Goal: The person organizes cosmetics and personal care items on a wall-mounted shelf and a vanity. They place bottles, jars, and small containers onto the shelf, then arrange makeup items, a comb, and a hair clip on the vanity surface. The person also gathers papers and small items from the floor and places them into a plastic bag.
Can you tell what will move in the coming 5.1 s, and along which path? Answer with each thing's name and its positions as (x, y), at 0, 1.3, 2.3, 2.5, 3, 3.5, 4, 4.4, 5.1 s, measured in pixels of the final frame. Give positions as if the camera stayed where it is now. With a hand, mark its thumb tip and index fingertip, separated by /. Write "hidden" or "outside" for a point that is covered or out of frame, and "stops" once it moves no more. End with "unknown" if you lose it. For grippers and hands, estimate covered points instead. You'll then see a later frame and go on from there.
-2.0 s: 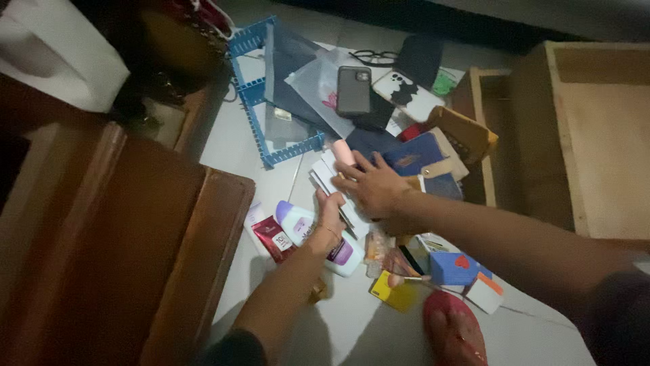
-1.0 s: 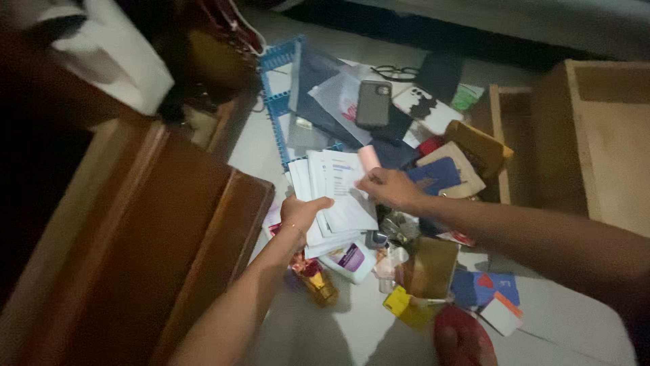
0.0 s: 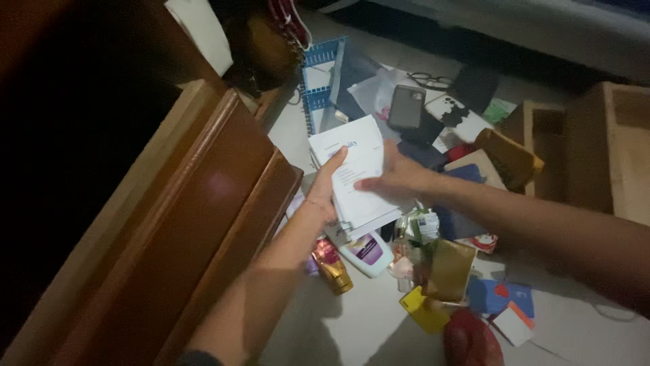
stack of white sachets: (355, 175) (359, 201) (363, 210) (366, 213) (387, 241) (376, 161) (353, 178) (342, 178) (349, 171)
white phone case with black pattern: (458, 118) (458, 118) (458, 118) (458, 118) (458, 118) (458, 118) (448, 104) (443, 102) (443, 102)
white sachet: hidden hidden (420, 142) (420, 142) (420, 142) (420, 142) (420, 142) (404, 149) (452, 123)
left hand: (345, 155)/(363, 158) (347, 194)/(359, 197) (309, 184)/(344, 184) (320, 183)/(346, 189) (353, 203)/(380, 208) (320, 144)/(353, 148) (332, 185)/(350, 181) (327, 183)/(343, 184) (336, 175)/(350, 174)
right hand: (359, 180)/(369, 149) (432, 167)/(414, 143) (307, 179)/(319, 162) (321, 179)/(324, 155) (367, 185)/(366, 138) (390, 144)/(381, 147) (454, 124)/(453, 118) (445, 158)/(449, 158) (450, 157)/(462, 154)

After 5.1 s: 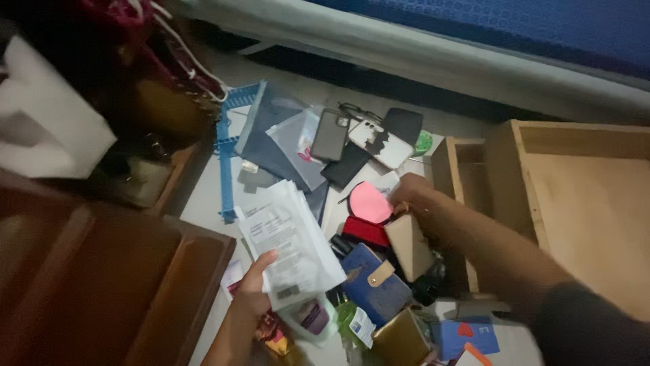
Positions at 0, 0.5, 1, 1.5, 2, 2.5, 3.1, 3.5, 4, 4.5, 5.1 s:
stack of white sachets: (287, 244) (291, 251) (272, 232) (281, 282) outside outside outside outside outside outside outside
white sachet: (384, 184) (251, 259) (243, 262) hidden hidden hidden hidden hidden hidden hidden hidden
left hand: (273, 252)/(290, 244) (275, 244)/(291, 236) (278, 257)/(245, 228) (289, 311)/(250, 282) outside unknown
right hand: (391, 207)/(403, 200) (290, 230)/(295, 172) (284, 258)/(285, 218) (289, 313)/(290, 284) outside outside unknown

